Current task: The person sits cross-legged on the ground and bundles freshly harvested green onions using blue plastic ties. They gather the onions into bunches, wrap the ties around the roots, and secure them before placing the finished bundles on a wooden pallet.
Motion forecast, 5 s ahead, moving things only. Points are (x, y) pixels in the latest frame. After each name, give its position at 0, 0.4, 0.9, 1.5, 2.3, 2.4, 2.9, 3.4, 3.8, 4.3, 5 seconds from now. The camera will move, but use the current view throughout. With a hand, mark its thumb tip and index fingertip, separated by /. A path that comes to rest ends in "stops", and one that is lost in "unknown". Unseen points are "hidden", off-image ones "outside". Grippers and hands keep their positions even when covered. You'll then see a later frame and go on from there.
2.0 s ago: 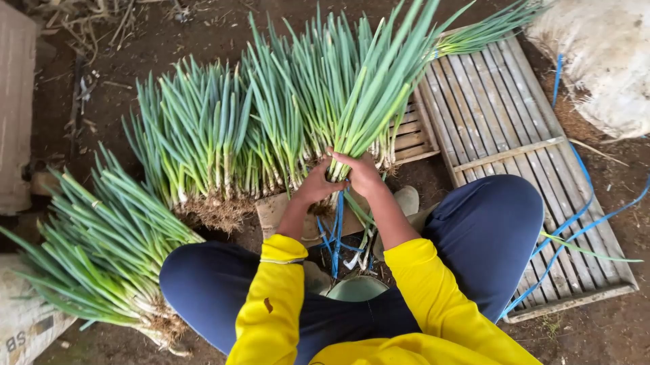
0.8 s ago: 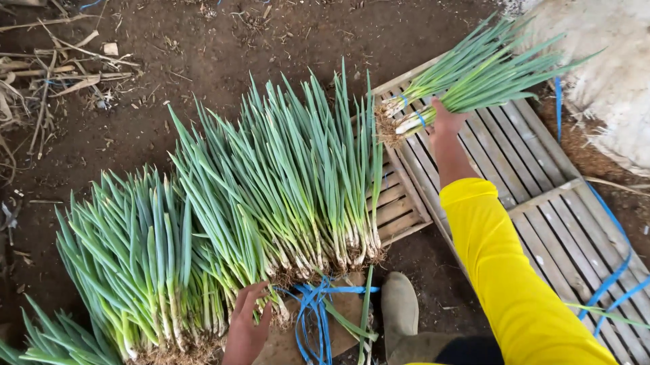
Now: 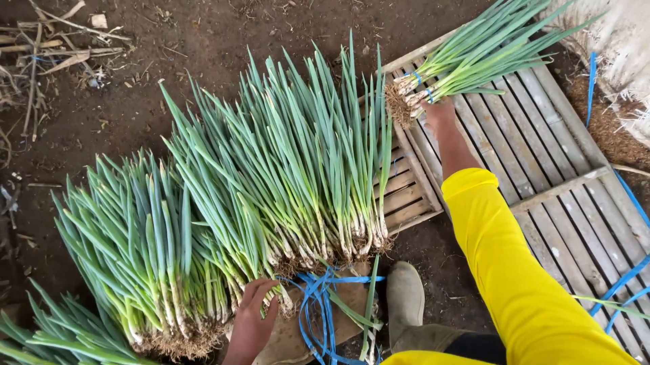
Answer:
tied green onion bundle: (477, 69) (470, 92) stops
blue plastic tie: hidden hidden hidden (306, 331) outside outside outside outside outside outside outside
left hand: (276, 299)/(278, 281) (253, 335)/(254, 310) outside outside outside outside outside outside outside outside outside
right hand: (421, 98)/(437, 95) (438, 113)/(436, 107) (305, 287)/(309, 285) (314, 330)/(311, 323) outside outside outside outside outside/(280, 360) outside outside

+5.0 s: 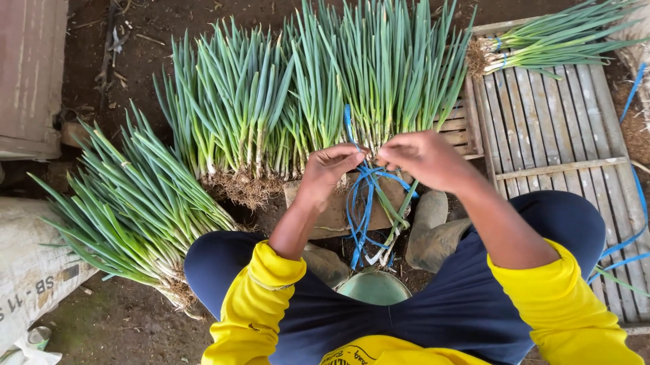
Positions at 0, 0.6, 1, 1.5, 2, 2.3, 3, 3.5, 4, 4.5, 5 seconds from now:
blue plastic tie: (352, 137) (360, 137) (357, 144) (354, 151) (338, 159) (325, 160) (299, 161) (270, 145) (360, 147) (356, 161) (306, 169)
left hand: (362, 158)/(361, 155) (363, 156)/(364, 154) (366, 158)/(366, 152) (358, 151)/(359, 146) (324, 133)/(325, 129) (304, 123)/(304, 119) (253, 113)/(252, 108) (183, 115)/(185, 116) (358, 167)/(363, 166) (320, 152)/(320, 154) (262, 117)/(245, 89)
right hand: (385, 156)/(380, 157) (365, 168)/(365, 161) (369, 161)/(367, 159) (369, 176)/(362, 177) (363, 196)/(360, 202) (361, 210)/(358, 217) (355, 219)/(352, 225) (366, 183)/(366, 186) (371, 139)/(350, 167) (440, 131)/(406, 147) (312, 172)/(324, 164)

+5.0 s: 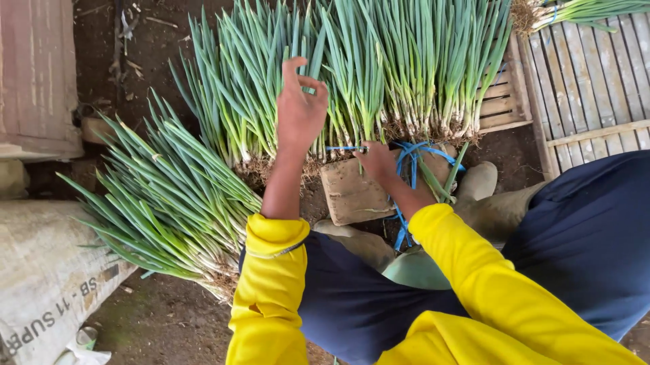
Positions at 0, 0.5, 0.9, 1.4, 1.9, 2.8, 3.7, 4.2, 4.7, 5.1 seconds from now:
blue plastic tie: (345, 149) (390, 172) (375, 152) (325, 267) (360, 185) (400, 121) (408, 177) (446, 157) (469, 144) (506, 125)
loose bunch of green onions: hidden hidden hidden hidden (359, 95) (359, 95) (359, 95) (378, 97) (413, 81) (421, 42)
left hand: (321, 90)/(303, 60) (333, 78)/(336, 69) (338, 67)/(343, 62) (262, 73)/(254, 60) (193, 111)/(206, 114) (200, 108)/(203, 110) (293, 98)/(301, 93) (377, 146)/(354, 134) (368, 113)/(345, 114) (422, 120)/(389, 94)
right hand: (353, 152)/(364, 142) (386, 130)/(387, 130) (363, 170)/(350, 181) (333, 267)/(329, 258) (388, 151)/(383, 163) (380, 141)/(387, 137) (383, 152)/(388, 147) (410, 132)/(408, 139) (434, 112)/(422, 115) (463, 137)/(461, 104)

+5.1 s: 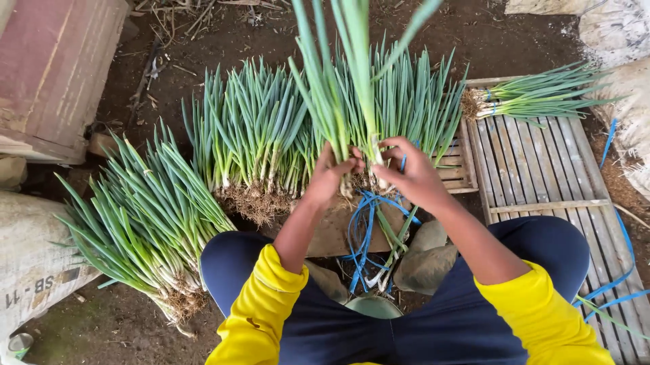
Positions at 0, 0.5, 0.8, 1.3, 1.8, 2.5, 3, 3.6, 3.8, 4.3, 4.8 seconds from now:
blue plastic tie: (403, 165) (387, 165) (399, 164) (414, 155) (408, 154) (400, 169) (387, 174) (381, 187) (393, 192) (392, 191) (398, 188)
loose bunch of green onions: (350, 101) (334, 107) (340, 113) (361, 121) (354, 118) (334, 119) (346, 122) (364, 124) (367, 130) (354, 131) (307, 115)
left hand: (353, 158)/(335, 138) (345, 150)/(336, 148) (351, 163)/(345, 149) (352, 177)/(353, 161) (363, 158)/(364, 144) (345, 147)/(352, 140) (353, 162)/(349, 144) (368, 167)/(360, 148) (366, 170)/(353, 153) (356, 168)/(342, 151) (320, 140)/(305, 121)
right hand: (370, 169)/(377, 147) (352, 183)/(362, 162) (362, 191)/(372, 168) (378, 171)/(384, 163) (376, 173)/(377, 172) (369, 189)/(369, 191) (365, 192)/(367, 192) (367, 204)/(369, 219) (365, 211)/(355, 212) (360, 218)/(375, 229) (358, 255)/(363, 267)

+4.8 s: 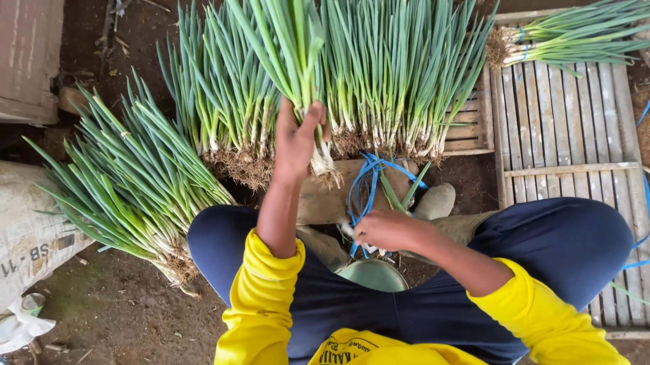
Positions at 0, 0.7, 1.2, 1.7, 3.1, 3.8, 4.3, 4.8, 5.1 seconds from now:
blue plastic tie: (406, 168) (417, 163) (512, 102) (407, 166) hidden (291, 136) (329, 148) (381, 164) (413, 142)
loose bunch of green onions: (298, 76) (373, 102) (435, 139) (371, 115) (342, 96) (151, 38) (160, 34) (229, 36) (300, 63)
left hand: (314, 108)/(296, 84) (387, 159)/(359, 134) (414, 191)/(422, 173) (394, 171)/(396, 159) (364, 118)/(358, 125) (170, 45)/(195, 59) (177, 44)/(204, 52) (250, 77)/(265, 85) (322, 114)/(301, 116)
right hand: (358, 237)/(363, 250) (418, 132)/(395, 132) (457, 106)/(470, 82) (400, 139)/(395, 143) (405, 130)/(405, 130) (243, 143)/(276, 133) (286, 137)/(293, 130) (350, 123)/(357, 121) (382, 140)/(400, 123)

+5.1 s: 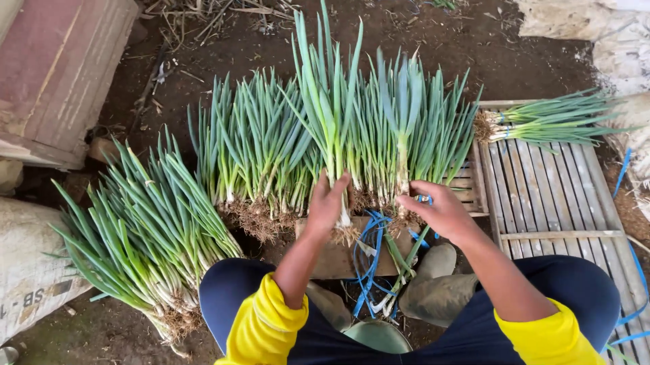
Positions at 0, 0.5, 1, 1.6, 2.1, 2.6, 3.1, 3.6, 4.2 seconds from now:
blue plastic tie: (424, 201) (403, 204) (396, 200) (414, 219) (387, 192) (332, 185) (291, 180) (320, 206) (400, 226)
loose bunch of green onions: (330, 132) (368, 137) (363, 143) (368, 141) (425, 166) (352, 129) (197, 108) (211, 100) (320, 121)
left hand: (348, 173)/(326, 174) (377, 187)/(360, 186) (394, 198)/(352, 180) (388, 204)/(361, 187) (423, 241)/(424, 220) (362, 166)/(341, 162) (223, 119)/(214, 130) (239, 121)/(237, 125) (349, 168)/(319, 169)
right hand: (397, 198)/(410, 184) (378, 222)/(389, 203) (372, 226)/(379, 210) (407, 205)/(405, 201) (399, 202)/(394, 202) (371, 166)/(372, 181) (260, 179)/(263, 153) (302, 177)/(309, 173) (391, 189)/(392, 182)

